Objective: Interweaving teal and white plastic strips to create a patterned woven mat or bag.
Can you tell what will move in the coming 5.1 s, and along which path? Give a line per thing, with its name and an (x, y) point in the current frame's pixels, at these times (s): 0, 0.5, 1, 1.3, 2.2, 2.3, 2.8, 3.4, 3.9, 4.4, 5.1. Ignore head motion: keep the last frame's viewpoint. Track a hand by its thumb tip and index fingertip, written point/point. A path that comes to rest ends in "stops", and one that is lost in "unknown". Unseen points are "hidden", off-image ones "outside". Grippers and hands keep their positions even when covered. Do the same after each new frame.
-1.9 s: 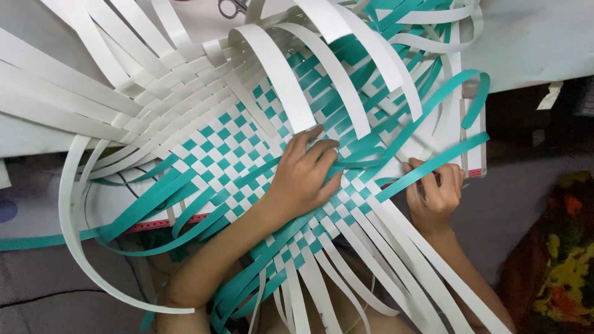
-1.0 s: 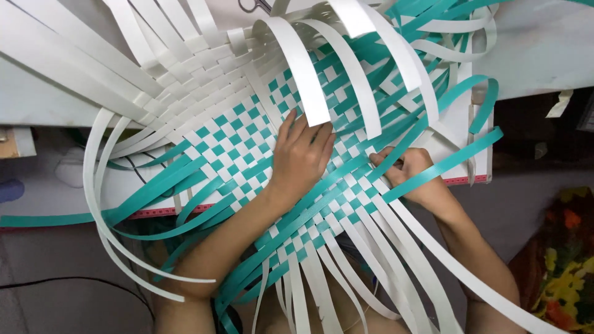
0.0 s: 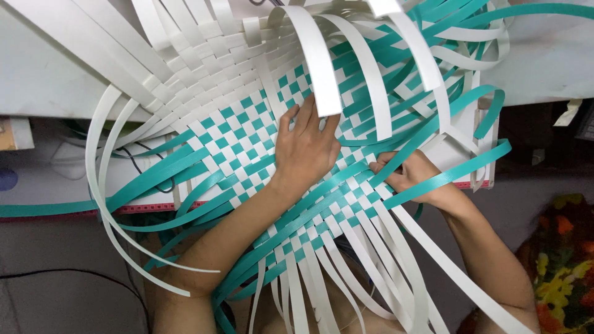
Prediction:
left hand: (330, 131)/(335, 112) (335, 131)/(343, 105) (335, 132)/(340, 109) (333, 132)/(339, 108) (343, 125)/(349, 95) (342, 125)/(348, 95) (339, 126)/(350, 97) (335, 131)/(354, 97) (349, 128)/(338, 107) (344, 128)/(355, 90) (347, 125)/(346, 99)
right hand: (370, 165)/(387, 182) (372, 164)/(384, 180) (380, 168)/(389, 183) (381, 174)/(392, 189) (474, 135)/(472, 133) (469, 131)/(467, 118) (407, 167)/(408, 182) (391, 177)/(399, 193) (388, 181)/(395, 198) (393, 184)/(407, 199) (394, 178)/(398, 190)

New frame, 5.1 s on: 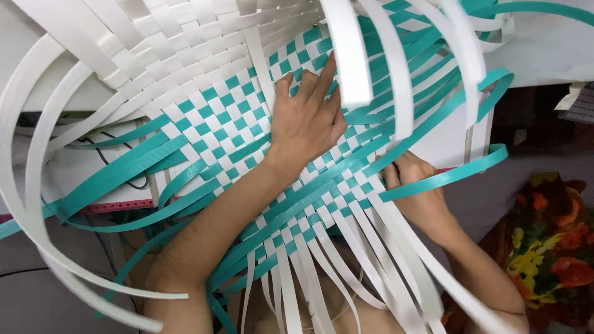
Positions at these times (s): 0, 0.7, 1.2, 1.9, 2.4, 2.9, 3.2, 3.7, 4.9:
teal and white woven mat: (267, 119) (267, 118) (267, 118) (266, 118) (259, 106) (258, 108) (259, 104) stops
left hand: (342, 107)/(342, 77) (337, 107)/(351, 69) (335, 103)/(348, 60) (329, 82)/(343, 32) (326, 38)/(336, 11) (342, 69)/(342, 24) (323, 59)/(331, 54) (311, 92)/(322, 69) (324, 99)/(334, 65)
right hand: (390, 163)/(394, 175) (382, 172)/(408, 177) (377, 175)/(404, 188) (374, 174)/(411, 188) (378, 169)/(398, 174) (376, 168)/(385, 184) (380, 167)/(387, 183) (391, 167)/(392, 170) (373, 150)/(374, 160)

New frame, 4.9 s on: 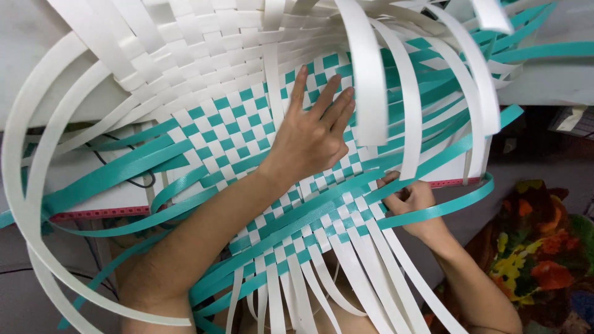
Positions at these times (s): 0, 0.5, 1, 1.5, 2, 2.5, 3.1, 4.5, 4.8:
left hand: (340, 131)/(355, 100) (345, 132)/(354, 101) (344, 128)/(359, 89) (346, 126)/(358, 89) stops
right hand: (380, 184)/(379, 193) (372, 184)/(379, 201) (372, 188)/(396, 205) (378, 192)/(382, 188) (381, 197)/(384, 211) (372, 210)/(371, 214) (376, 213)/(372, 211) (375, 237)/(371, 233) (375, 239)/(375, 239)

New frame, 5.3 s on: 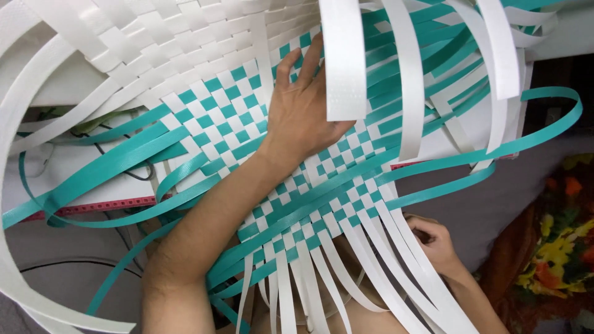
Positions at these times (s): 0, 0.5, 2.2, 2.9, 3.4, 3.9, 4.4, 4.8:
teal and white woven mat: (274, 107) (277, 110) (268, 149) stops
left hand: (359, 102)/(353, 66) (354, 101)/(348, 62) (73, 129)/(77, 113) (183, 251)/(184, 234) (205, 221)/(208, 220) (206, 220)/(206, 220) (201, 219)/(202, 219) (198, 219)/(201, 219)
right hand: (400, 232)/(399, 238) (404, 230)/(391, 222) (403, 212)/(428, 243) (404, 210)/(427, 244) (402, 207)/(403, 227) (402, 207)/(419, 235) (398, 213)/(408, 223) (411, 211)/(435, 240)

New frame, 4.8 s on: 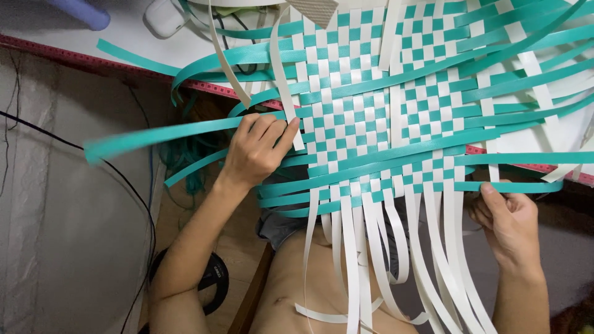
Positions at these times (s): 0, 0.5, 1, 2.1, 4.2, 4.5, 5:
teal and white woven mat: (379, 76) (379, 76) (404, 77) (391, 73) (403, 79) stops
left hand: (293, 122)/(298, 120) (298, 121)/(303, 120) (292, 105)/(299, 100) (229, 74)/(230, 73) (240, 123)/(247, 94) (341, 139)/(349, 127) (339, 140)/(351, 129)
right hand: (484, 184)/(503, 216) (486, 186)/(509, 212) (514, 200)/(498, 200) (523, 213)/(524, 214) (515, 193)/(503, 182) (583, 177)/(581, 171) (552, 176)/(556, 171)

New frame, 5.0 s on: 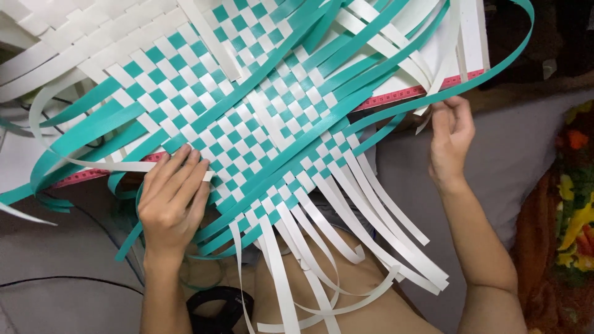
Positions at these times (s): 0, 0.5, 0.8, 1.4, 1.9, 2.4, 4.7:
teal and white woven mat: (232, 93) (231, 92) (231, 91) (231, 93) (233, 94) (229, 97) (245, 113)
left hand: (208, 175)/(210, 162) (208, 169)/(207, 157) (208, 169)/(207, 156) (207, 169)/(206, 156) (208, 169)/(207, 156) (196, 173)/(196, 163) unknown
right hand: (436, 107)/(438, 101) (442, 106)/(445, 100) (436, 102)/(431, 105) (440, 101)/(428, 127) (414, 97)/(405, 128) (413, 115)/(406, 128) (482, 41)/(487, 52)

